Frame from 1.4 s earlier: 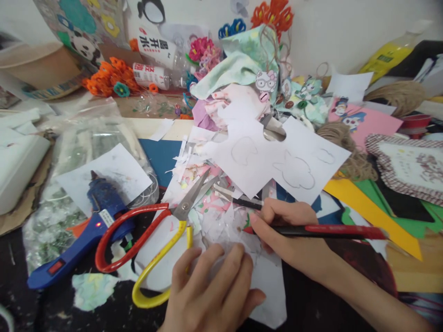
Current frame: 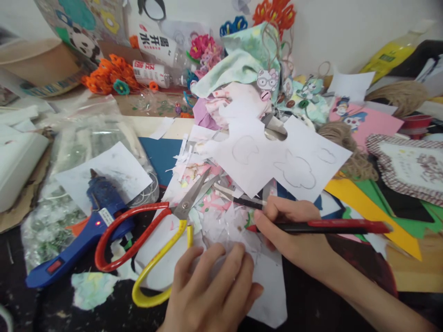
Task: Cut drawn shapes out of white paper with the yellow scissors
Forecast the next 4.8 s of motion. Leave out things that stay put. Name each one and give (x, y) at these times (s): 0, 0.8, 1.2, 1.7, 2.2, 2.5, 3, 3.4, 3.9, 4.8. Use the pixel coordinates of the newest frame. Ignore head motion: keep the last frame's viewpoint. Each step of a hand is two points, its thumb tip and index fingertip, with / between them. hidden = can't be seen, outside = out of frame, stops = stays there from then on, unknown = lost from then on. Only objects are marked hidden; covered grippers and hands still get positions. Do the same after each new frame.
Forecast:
red and black pen: (317, 227) (316, 226) (317, 226) (316, 227) (314, 229) (312, 232) (326, 222) (323, 221) (320, 218) (358, 232)
left hand: (255, 275)/(252, 261) (253, 273)/(251, 261) (252, 270)/(250, 260) (250, 270)/(251, 261) (251, 269)/(251, 262) (251, 269)/(252, 261) (248, 270)/(251, 260) (248, 268)/(251, 260) (247, 268)/(251, 259) (251, 273)/(241, 239)
right hand: (254, 213)/(278, 234) (255, 212)/(279, 233) (255, 212)/(279, 233) (254, 212)/(278, 234) (251, 212)/(276, 234) (250, 214)/(274, 235) (263, 215)/(284, 241) (263, 216)/(286, 241) (266, 220)/(288, 243) (285, 214)/(301, 234)

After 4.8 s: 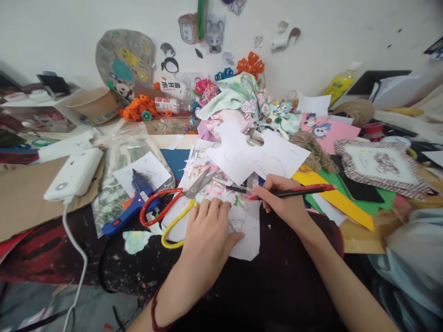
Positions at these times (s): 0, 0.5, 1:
left hand: (237, 230)/(230, 208) (238, 230)/(234, 212) (237, 214)/(230, 195)
right hand: (254, 187)/(265, 199) (255, 186)/(267, 199) (256, 176)/(252, 188)

